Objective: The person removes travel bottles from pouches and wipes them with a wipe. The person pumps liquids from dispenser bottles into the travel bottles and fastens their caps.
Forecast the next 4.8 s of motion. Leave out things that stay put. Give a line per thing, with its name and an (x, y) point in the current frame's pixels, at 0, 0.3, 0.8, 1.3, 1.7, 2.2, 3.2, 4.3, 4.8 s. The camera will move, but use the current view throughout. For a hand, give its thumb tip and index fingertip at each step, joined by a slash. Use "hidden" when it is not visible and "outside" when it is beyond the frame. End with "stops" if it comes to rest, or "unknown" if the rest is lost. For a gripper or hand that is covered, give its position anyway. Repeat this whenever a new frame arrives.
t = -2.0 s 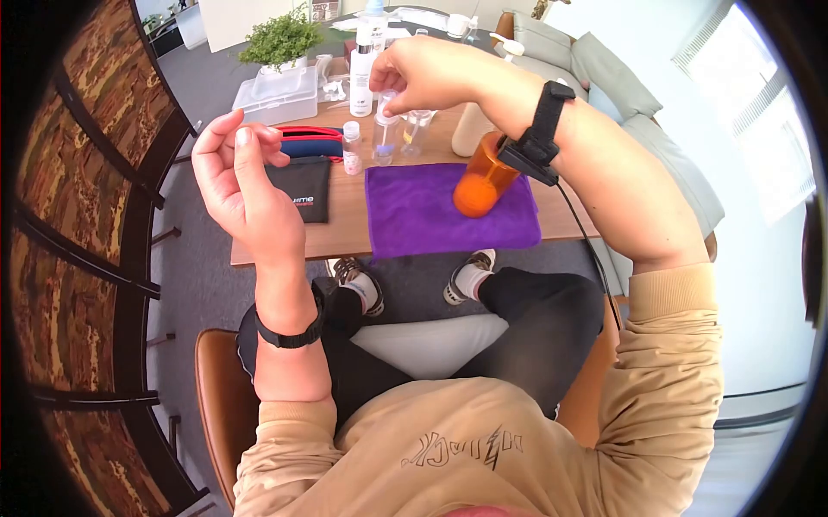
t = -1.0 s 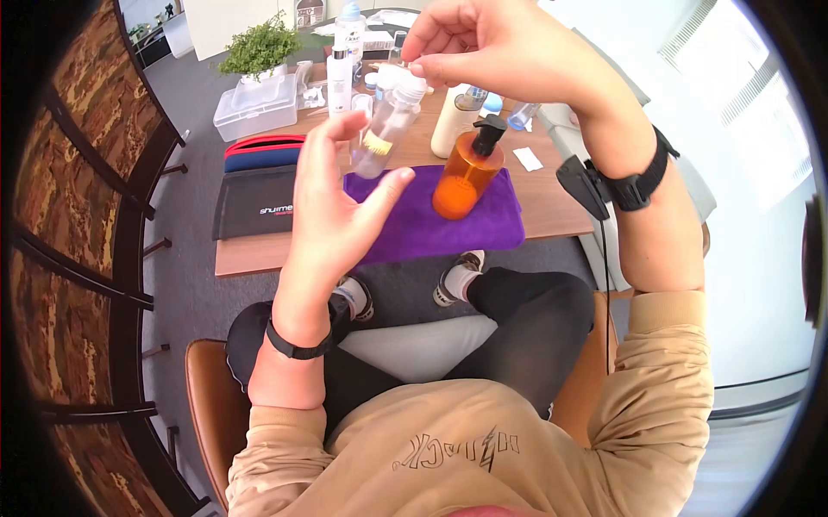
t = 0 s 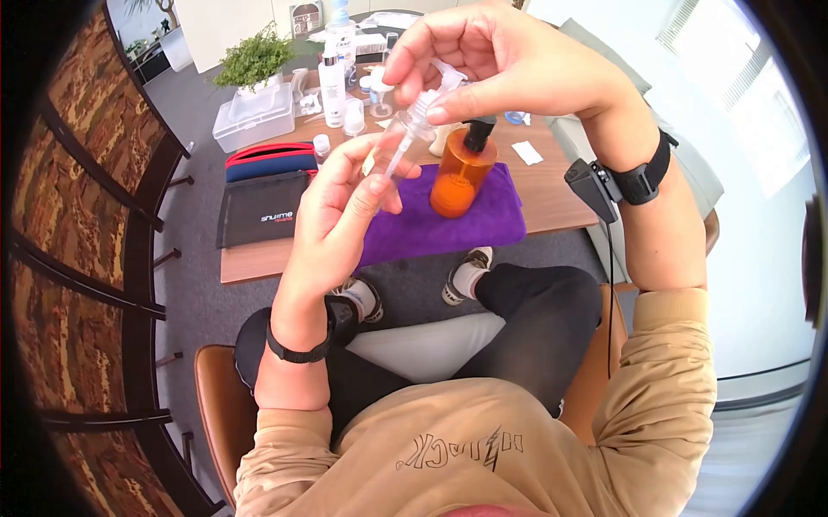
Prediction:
clear travel bottle with yellow label: (391, 150) (378, 145) (374, 138) (373, 142) (381, 143) (381, 142) (387, 153) (402, 152) (411, 157)
white pump cap with dip tube: (430, 102) (413, 78) (407, 83) (409, 74) (418, 75) (422, 83) (526, 166) hidden hidden
left hand: (378, 170)/(392, 134) (378, 164)/(362, 119) (376, 167)/(360, 122) (373, 164)/(359, 121) (379, 169)/(366, 123) (382, 168)/(369, 124) (403, 176)/(383, 147) (403, 173)/(386, 141) (409, 183)/(397, 144)
right hand: (397, 104)/(380, 76) (406, 100)/(396, 54) (413, 108)/(372, 42) (409, 97)/(393, 49) (412, 95)/(394, 40) (426, 103)/(394, 41) (522, 169)/(531, 154) (453, 166)/(473, 102) (440, 174)/(483, 109)

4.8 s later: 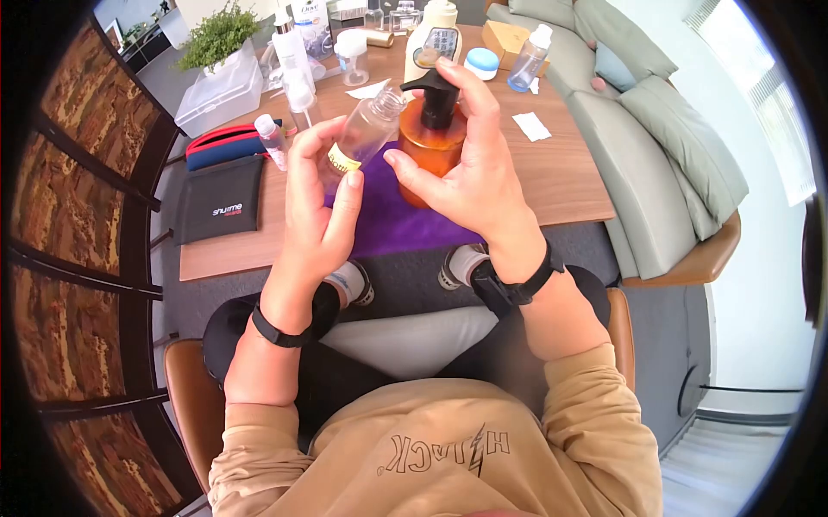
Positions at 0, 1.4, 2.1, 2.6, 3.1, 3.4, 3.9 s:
clear travel bottle with yellow label: (358, 137) (371, 128) stops

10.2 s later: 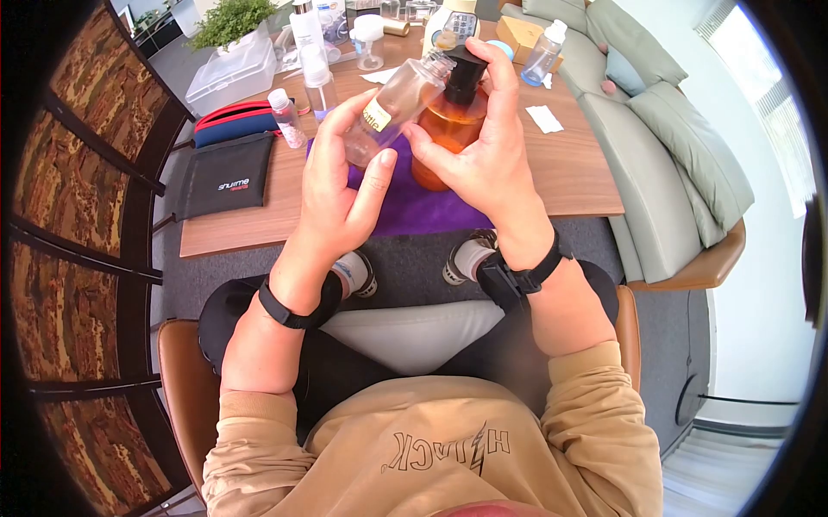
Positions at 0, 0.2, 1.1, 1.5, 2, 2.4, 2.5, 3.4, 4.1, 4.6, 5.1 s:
clear travel bottle with yellow label: (392, 106) (392, 106) (392, 106) (393, 106) (391, 108) (383, 104) (385, 103) (356, 106) (382, 136) (418, 164) (415, 170)
white pump cap with dip tube: hidden hidden hidden hidden hidden hidden (510, 164) (589, 87) (613, 117) (544, 147) (517, 157)
left hand: (381, 151)/(365, 96) (381, 151)/(364, 96) (380, 150)/(365, 95) (384, 150)/(365, 95) (380, 149)/(364, 94) (384, 148)/(363, 94) (381, 147)/(364, 93) (351, 145)/(324, 95) (366, 169)/(339, 114) (398, 188)/(399, 137) (397, 191)/(395, 140)
right hand: (407, 133)/(468, 44) (407, 133)/(468, 43) (407, 133)/(468, 43) (407, 132)/(469, 44) (408, 135)/(468, 45) (468, 105)/(533, 42) (493, 142)/(514, 69) (567, 105)/(581, 71) (600, 138)/(606, 98) (537, 162)/(529, 128) (497, 188)/(499, 125)

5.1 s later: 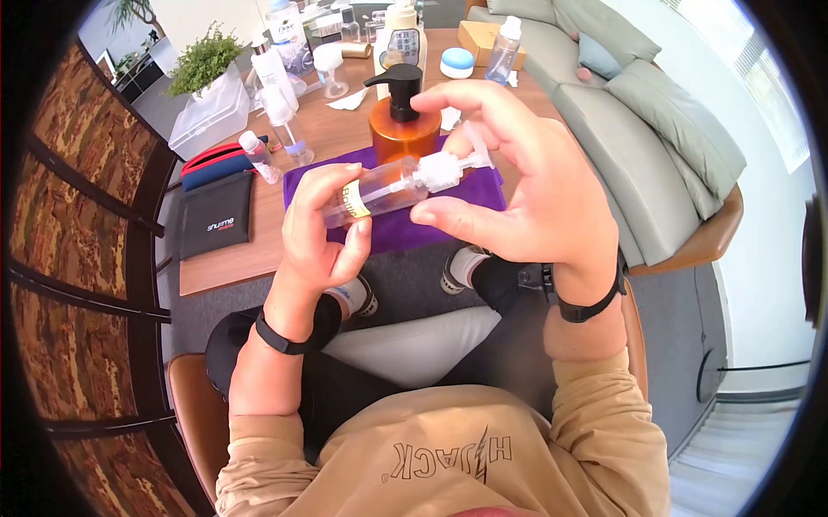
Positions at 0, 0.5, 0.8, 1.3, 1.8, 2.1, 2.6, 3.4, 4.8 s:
clear travel bottle with yellow label: (373, 193) (368, 190) (363, 188) (361, 185) (363, 180) (361, 161) (302, 145) (290, 144) (283, 139)
white pump cap with dip tube: (441, 171) (435, 165) (431, 161) (423, 160) (398, 147) (373, 130) (238, 142) (239, 121) (250, 88)
left hand: (361, 215)/(348, 169) (358, 214)/(340, 164) (355, 216)/(338, 169) (356, 214)/(337, 166) (356, 210)/(341, 154) (356, 194)/(335, 141) (320, 170)/(278, 141) (316, 162)/(277, 136) (313, 162)/(284, 130)
right hand: (439, 201)/(430, 140) (442, 187)/(438, 70) (438, 186)/(434, 64) (427, 185)/(427, 66) (400, 167)/(405, 64) (363, 144)/(378, 57) (271, 153)/(261, 76) (252, 120)/(239, 75) (263, 106)/(243, 91)

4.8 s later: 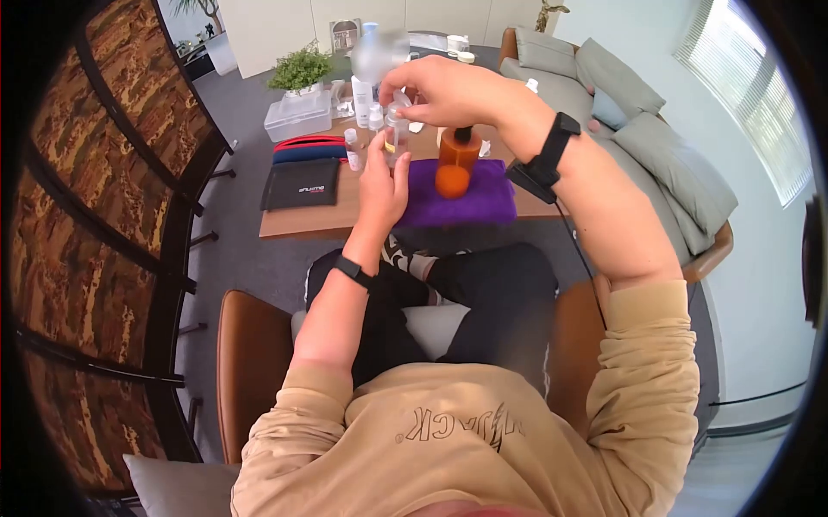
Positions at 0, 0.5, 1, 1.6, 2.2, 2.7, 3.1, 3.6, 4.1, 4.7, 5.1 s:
clear travel bottle with yellow label: (393, 134) (396, 111) (396, 131) (400, 136) stops
white pump cap with dip tube: (400, 101) (400, 83) (394, 108) (401, 115) stops
orange dispenser bottle with black pump: (457, 162) (457, 162) (457, 162) (457, 162) (458, 156) (513, 130) (504, 119) stops
left hand: (404, 154)/(388, 131) (387, 158)/(360, 132) (385, 160)/(361, 134) (390, 159)/(371, 134) (395, 161)/(377, 137) (397, 161)/(380, 136) (396, 160)/(379, 135) (384, 158)/(370, 139) (347, 147)/(325, 132) (363, 151)/(335, 133) (364, 148)/(350, 139)
right hand: (403, 112)/(389, 100) (404, 88)/(399, 76) (400, 112)/(398, 104) (389, 108)/(399, 89) (449, 172)/(466, 132) (503, 135)/(519, 113) (499, 126)/(509, 98) (512, 127)/(528, 109) (534, 157)/(536, 147) (525, 161)/(527, 154) (526, 160)/(529, 157)

